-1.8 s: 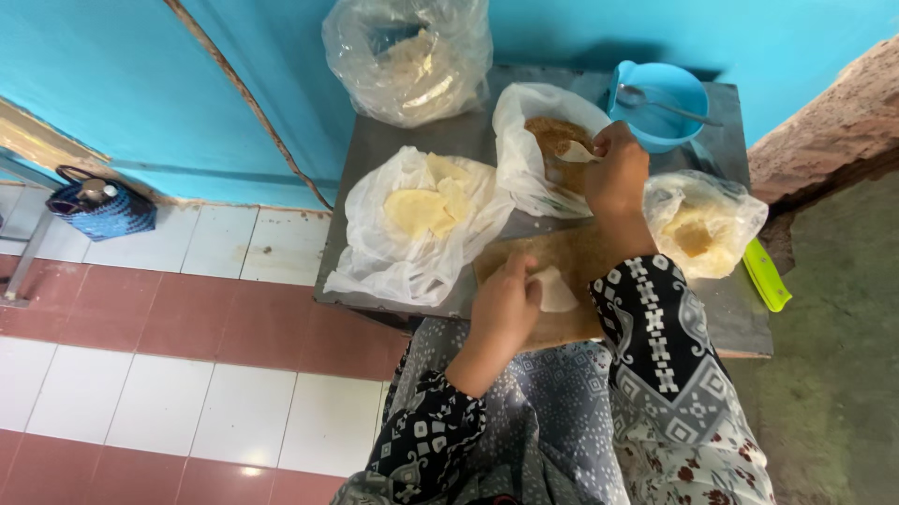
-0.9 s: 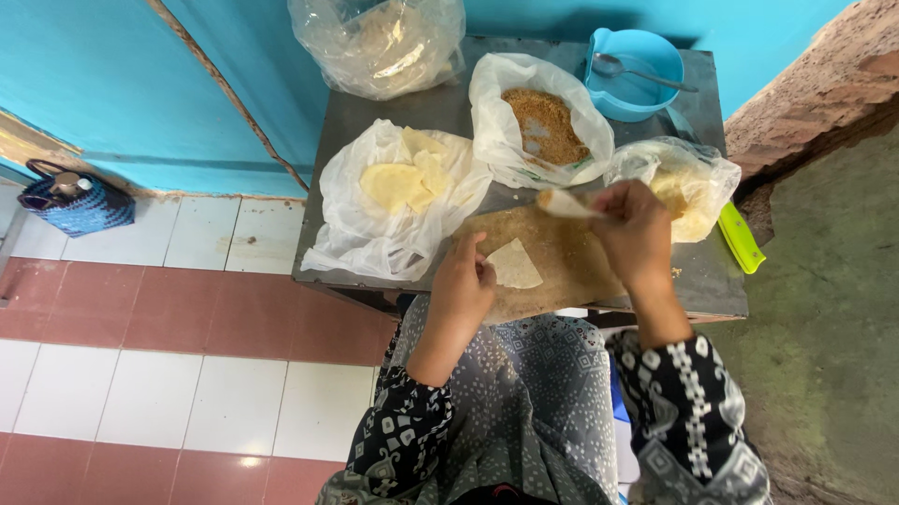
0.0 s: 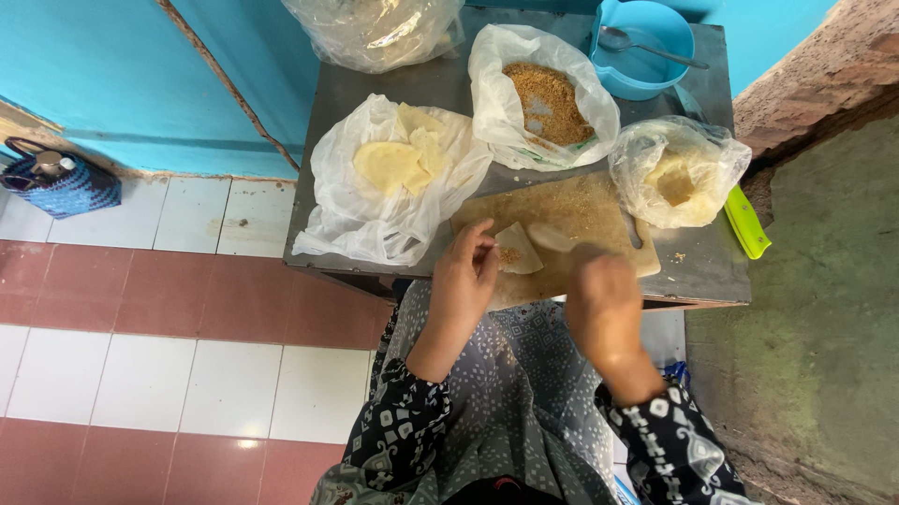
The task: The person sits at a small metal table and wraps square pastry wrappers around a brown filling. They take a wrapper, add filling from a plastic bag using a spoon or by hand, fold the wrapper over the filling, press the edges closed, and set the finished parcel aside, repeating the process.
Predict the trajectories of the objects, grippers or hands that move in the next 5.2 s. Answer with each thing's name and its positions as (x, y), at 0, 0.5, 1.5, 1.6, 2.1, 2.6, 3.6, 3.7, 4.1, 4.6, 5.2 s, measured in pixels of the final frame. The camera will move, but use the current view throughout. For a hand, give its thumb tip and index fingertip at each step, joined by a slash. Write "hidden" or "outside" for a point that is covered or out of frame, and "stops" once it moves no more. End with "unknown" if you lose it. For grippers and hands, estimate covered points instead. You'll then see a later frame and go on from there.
white plastic spoon: (565, 243) (606, 225) stops
pale pastry wrapper: (514, 250) (520, 247) (509, 236) (511, 239) (519, 237) (518, 234) (517, 232) (516, 233) (516, 235) (521, 230) (522, 228)
left hand: (495, 251)/(490, 222) (501, 252)/(500, 220) (494, 255)/(497, 243) (493, 260)/(498, 247) (506, 255)/(507, 248) (508, 245)/(506, 236) (503, 256)/(501, 245) (503, 254)/(503, 242) stops
right hand: (575, 269)/(576, 251) (538, 265)/(555, 245) (517, 278)/(509, 246) (526, 284)/(503, 252) (526, 253)/(541, 223) (519, 244)/(535, 211) (518, 258)/(524, 235) (520, 259)/(519, 241) (526, 247)/(537, 224) (529, 239)/(546, 212) (529, 249)/(525, 224)

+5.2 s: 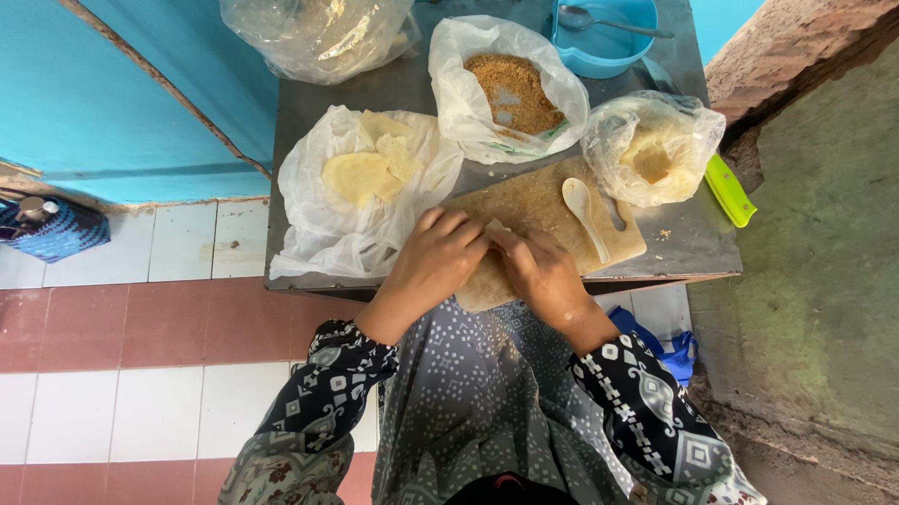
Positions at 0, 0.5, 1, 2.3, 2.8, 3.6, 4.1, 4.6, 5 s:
pale pastry wrapper: (494, 230) (495, 227) (494, 232) (453, 231) hidden hidden hidden hidden hidden
pale pastry wrapper: hidden hidden hidden hidden (328, 151) (393, 183) (380, 194) (524, 245) (524, 244)
left hand: (480, 253)/(484, 242) (477, 249)/(482, 235) (491, 263)/(482, 216) (284, 167)/(266, 146) (313, 146)/(301, 136) (355, 183)/(363, 182) (391, 212)/(389, 197) (506, 247)/(497, 241) (510, 256)/(488, 234)
right hand: (504, 251)/(496, 227) (499, 245)/(499, 212) (501, 259)/(512, 209) (466, 226)/(451, 165) outside (425, 179)/(439, 128) (537, 241)/(499, 205) (651, 207)/(651, 168) (661, 196)/(652, 168)

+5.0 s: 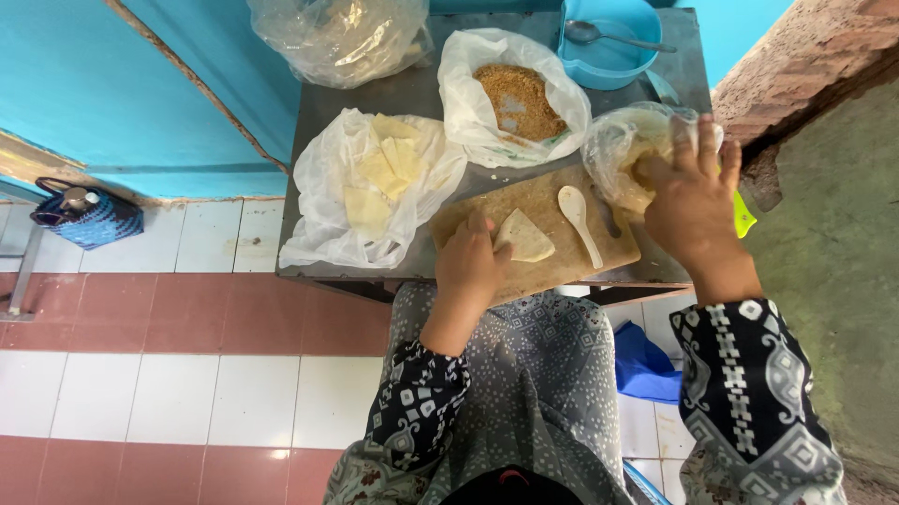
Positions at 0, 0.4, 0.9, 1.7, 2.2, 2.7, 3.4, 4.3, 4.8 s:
white plastic spoon: (580, 223) (580, 223) (580, 223) (559, 175) (513, 92) (540, 143) (520, 248) (575, 208) (575, 208)
pale pastry wrapper: (523, 237) (522, 240) (501, 241) (503, 233) (498, 225) (502, 234) stops
left hand: (510, 248)/(490, 227) (504, 235)/(494, 233) (481, 242)/(471, 233) (484, 232)/(475, 236) (479, 229)/(474, 229) (481, 242)/(475, 234) (482, 253)/(479, 244) (491, 255)/(488, 239) (492, 256)/(484, 246)
right hand: (656, 195)/(648, 169) (643, 199)/(650, 166) (540, 246)/(504, 204) (575, 188)/(594, 143) (521, 84)/(522, 30) (559, 151)/(588, 109) (544, 304)/(526, 267) (532, 241)/(546, 201) (505, 247)/(511, 201)

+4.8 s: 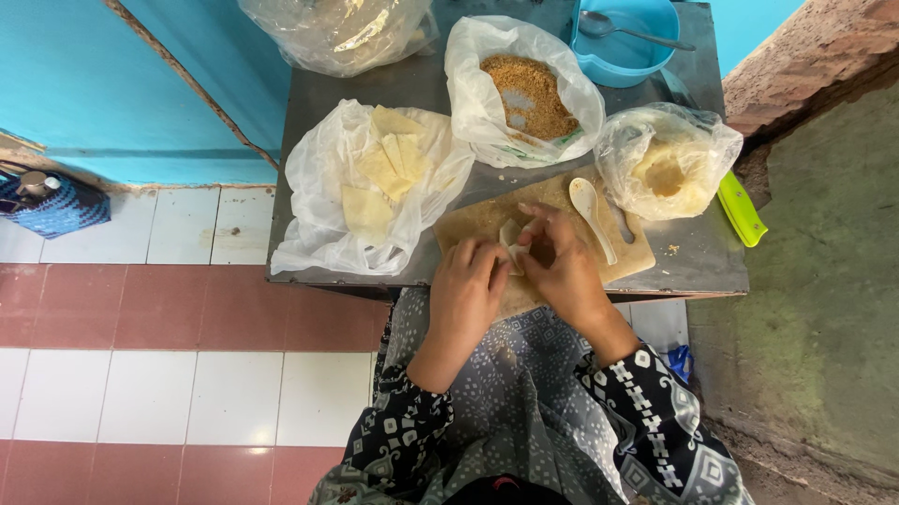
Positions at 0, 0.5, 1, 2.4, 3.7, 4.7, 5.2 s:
pale pastry wrapper: (513, 245) (517, 243) (516, 245) (516, 234) (504, 223) hidden hidden
pale pastry wrapper: (367, 213) (367, 213) (367, 213) (367, 213) (367, 213) (367, 213) (411, 212)
left hand: (506, 265)/(499, 255) (514, 284)/(511, 258) (515, 255)/(507, 240) (498, 257)/(509, 240) (312, 171)/(300, 137) (291, 161)/(298, 157) (376, 219)/(372, 199)
right hand: (519, 255)/(527, 207) (535, 286)/(521, 253) (529, 247)/(547, 209) (523, 259)/(524, 229) (513, 227)/(507, 183) outside (409, 201)/(439, 112)

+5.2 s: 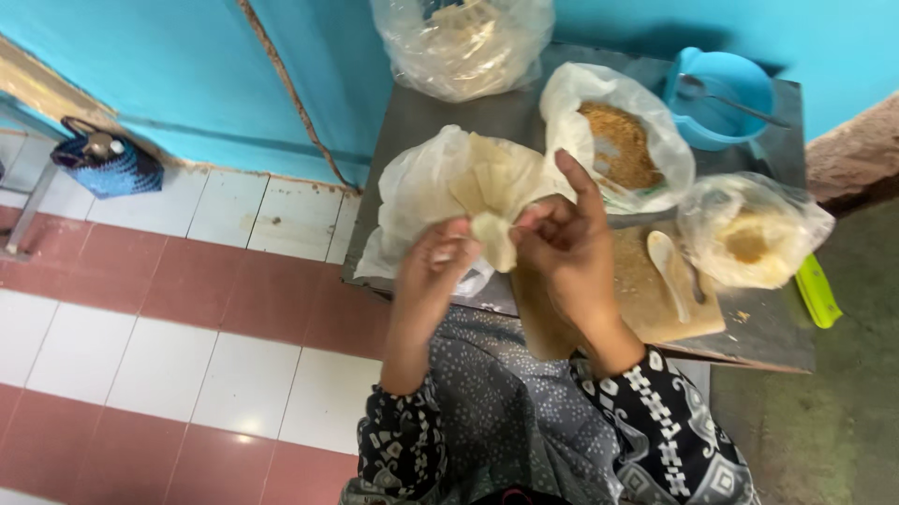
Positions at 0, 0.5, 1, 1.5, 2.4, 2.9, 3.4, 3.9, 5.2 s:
white plastic spoon: (669, 271) (669, 271) (669, 271) (669, 271) (669, 271) (664, 254) (644, 244) (665, 185) (660, 175)
pale pastry wrapper: (493, 240) (608, 315) (580, 283) (592, 305) (590, 309) (617, 299) (588, 301) stops
left hand: (474, 245)/(469, 225) (624, 321)/(626, 313) (599, 284)/(592, 278) (598, 302)/(591, 305) (586, 312)/(575, 315) (628, 300)/(614, 301) (576, 306)/(566, 306) (575, 302)/(565, 303) (574, 301)/(566, 298)
right hand: (517, 236)/(561, 159) (699, 301)/(718, 243) (728, 292)/(730, 280) (740, 311)/(741, 287) (663, 329)/(658, 287) (686, 266)/(730, 220) (705, 240)/(727, 206) (708, 177)/(747, 129) (710, 181)/(752, 157)

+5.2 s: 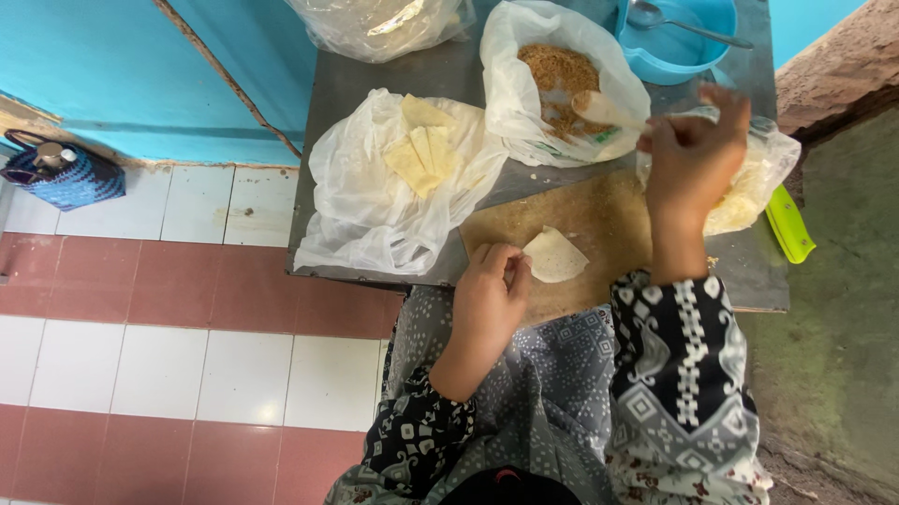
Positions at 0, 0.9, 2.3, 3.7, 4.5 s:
white plastic spoon: (610, 114) (578, 269) (642, 220) stops
left hand: (527, 260)/(519, 258) (531, 266)/(529, 259) (545, 287)/(550, 275) (550, 271)/(546, 263) (547, 276)/(553, 262)
right hand: (659, 114)/(701, 81) (600, 341)/(593, 321) (555, 271)/(575, 204) (564, 260)/(586, 221) (560, 262)/(576, 224)

